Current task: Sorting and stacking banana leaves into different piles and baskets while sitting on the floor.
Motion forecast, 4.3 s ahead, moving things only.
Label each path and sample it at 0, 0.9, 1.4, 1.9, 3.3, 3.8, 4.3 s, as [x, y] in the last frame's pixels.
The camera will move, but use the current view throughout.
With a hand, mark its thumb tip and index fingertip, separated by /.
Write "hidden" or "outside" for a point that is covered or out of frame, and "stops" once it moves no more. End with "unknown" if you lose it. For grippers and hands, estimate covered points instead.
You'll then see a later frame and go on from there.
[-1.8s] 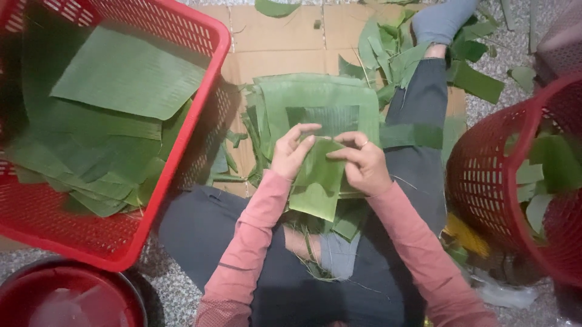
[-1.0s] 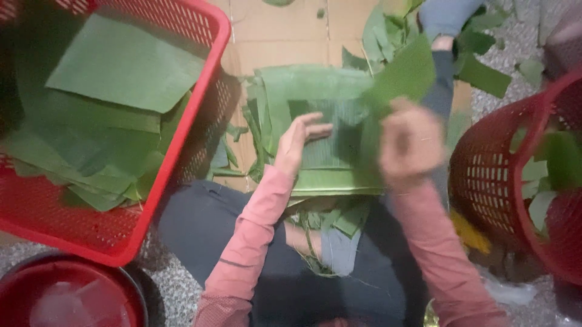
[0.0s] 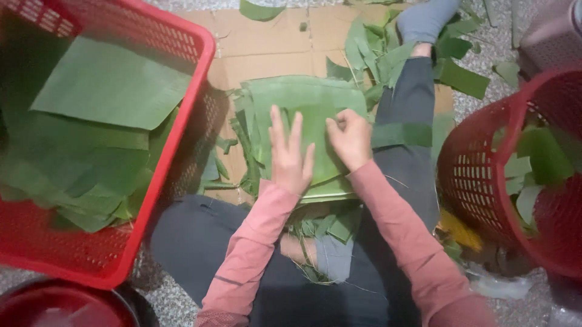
tapered green banana leaf piece: hidden hidden hidden hidden [494, 177] [499, 155] [554, 177]
long light green banana leaf strip: hidden outside [545, 166] outside [555, 145] stops
left hand: [311, 143]/[298, 113] [317, 161]/[310, 130] [313, 166]/[307, 135] [316, 166]/[310, 135] [312, 165]/[309, 134] [317, 163]/[311, 134] [319, 161]/[313, 134]
right hand: [328, 123]/[335, 121] [493, 129]/[499, 118] [572, 185]/outside outside [504, 184]/[502, 188] [479, 178]/[479, 181] [575, 187]/outside

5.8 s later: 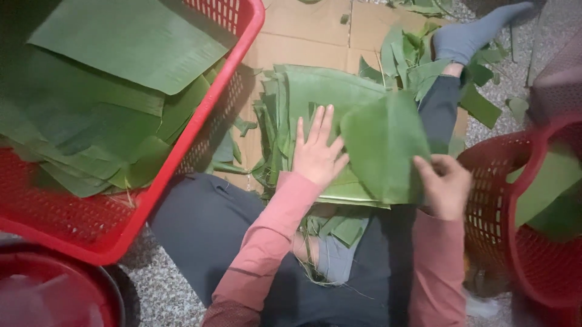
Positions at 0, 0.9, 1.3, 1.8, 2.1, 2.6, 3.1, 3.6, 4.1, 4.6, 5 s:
tapered green banana leaf piece: [386, 147] [347, 136] [347, 136] [374, 143] [360, 175] [379, 202] [387, 203] [390, 201] [363, 216] [370, 147] [348, 145]
left hand: [348, 156]/[342, 140] [317, 130]/[314, 104] [346, 156]/[355, 141] [341, 147]/[316, 102] [344, 181]/[337, 147] [357, 177]/[357, 151] [360, 195]/[366, 165] [377, 195]/[378, 192] [359, 182]/[355, 177] [316, 157]/[314, 126] [367, 161]/[376, 143]
right hand: [418, 163]/[429, 158] [375, 159]/[378, 155] [372, 156]/[373, 155] [393, 179]/[390, 169] [397, 198]/[413, 168] [419, 195]/[493, 164] [413, 214]/[484, 182] [424, 203]/[430, 203] [403, 196]/[404, 196] [380, 178]/[381, 194] [335, 184]/[335, 182]

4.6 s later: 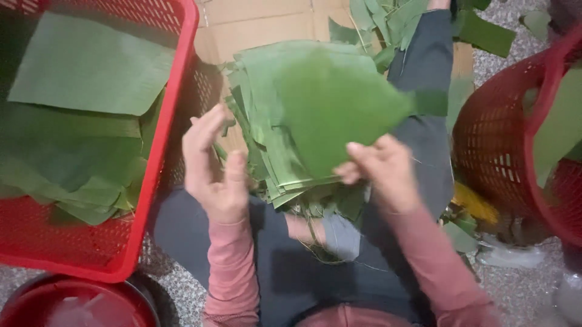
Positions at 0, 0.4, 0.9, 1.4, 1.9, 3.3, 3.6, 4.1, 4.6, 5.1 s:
tapered green banana leaf piece: [336, 114] [327, 114] [297, 103] [297, 103] [297, 103] [297, 103] [297, 103] [297, 103] hidden hidden
long light green banana leaf strip: [558, 123] [558, 123] [558, 123] outside [363, 130] [332, 160] [334, 157] [322, 133] [314, 122] [316, 121]
left hand: [246, 147]/[234, 114] [343, 127]/[349, 106] [343, 141]/[345, 110] [335, 143]/[339, 117] [314, 129]/[327, 116] [316, 127]/[319, 120] [313, 123]/[316, 116] [285, 116]/[311, 113] [301, 113]/[281, 98] [313, 110]/[308, 84]
right hand: [350, 144]/[355, 160] [322, 158]/[323, 155] outside outside [394, 148]/[392, 126] [339, 132]/[340, 126] [369, 141]/[376, 138] [322, 130]/[324, 103] [306, 146]/[302, 119] [310, 145]/[315, 112]

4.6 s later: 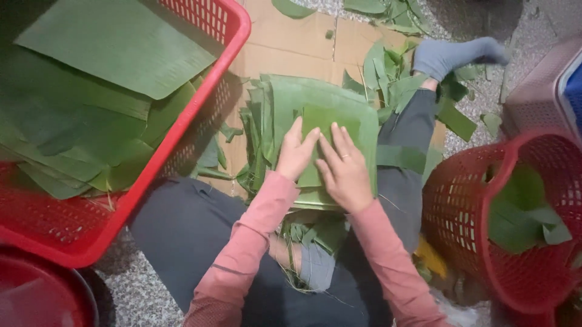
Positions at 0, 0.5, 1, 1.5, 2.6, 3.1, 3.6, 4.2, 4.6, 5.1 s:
large pale square banana leaf: hidden hidden hidden [19, 116] [269, 203] [303, 147] [283, 141] [299, 145] stops
left hand: [323, 128]/[305, 112] [329, 131]/[330, 108] [137, 49]/[102, 29] outside [323, 161]/[319, 200] [336, 84]/[339, 95] [325, 143]/[330, 123] [334, 156]/[338, 131] [351, 160]/[348, 132] [351, 166]/[354, 138]
right hand: [317, 160]/[320, 135] [315, 162]/[327, 135] [314, 158]/[326, 131] [306, 155]/[318, 131] [303, 158]/[320, 132] [302, 163]/[325, 144] [303, 178]/[322, 148] [351, 173]/[376, 156] [412, 197]/[429, 172] [460, 207]/[466, 193]

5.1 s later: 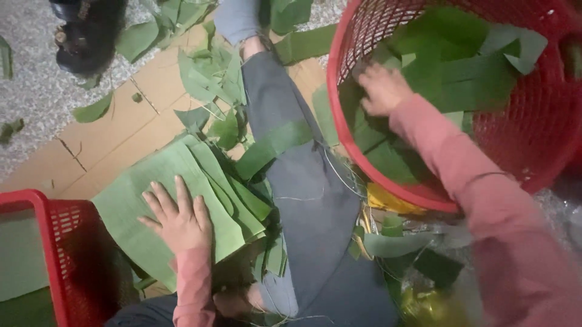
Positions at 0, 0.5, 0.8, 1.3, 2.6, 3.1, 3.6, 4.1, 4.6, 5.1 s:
glossy bright green banana leaf piece: [441, 35] [441, 35] [441, 35] [441, 35] [460, 62] [339, 137] [181, 236] [219, 211] [303, 131] [291, 139]
left hand: [200, 199]/[178, 179] [201, 198]/[179, 179] [201, 199]/[179, 180] [200, 196]/[179, 177] [193, 212]/[169, 193] [180, 217]/[158, 201] [163, 271]/[157, 251] [171, 287]/[172, 254] [194, 233]/[178, 221] [193, 233]/[185, 222]
right hand: [370, 100]/[365, 81] [369, 95]/[378, 84] [397, 62]/[403, 40] [361, 98]/[368, 88] [414, 61]/[421, 49] unknown

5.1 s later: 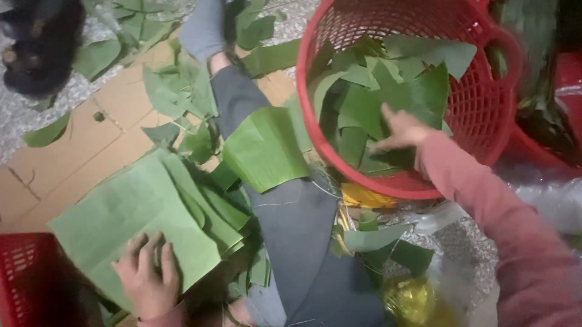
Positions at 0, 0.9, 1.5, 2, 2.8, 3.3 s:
broad ribbed light green banana leaf: hidden [394, 69] [387, 88] [393, 86] [495, 67] [287, 273]
left hand: [169, 248]/[159, 237] [171, 247]/[162, 235] [170, 250]/[161, 237] [168, 249]/[159, 235] [192, 268]/[180, 246] [257, 300]/[252, 267]
right hand: [376, 152]/[382, 105] [438, 76]/[457, 77] [375, 113]/[372, 100] [366, 142]/[366, 124] [560, 92]/[562, 78] [365, 277]/[331, 266]

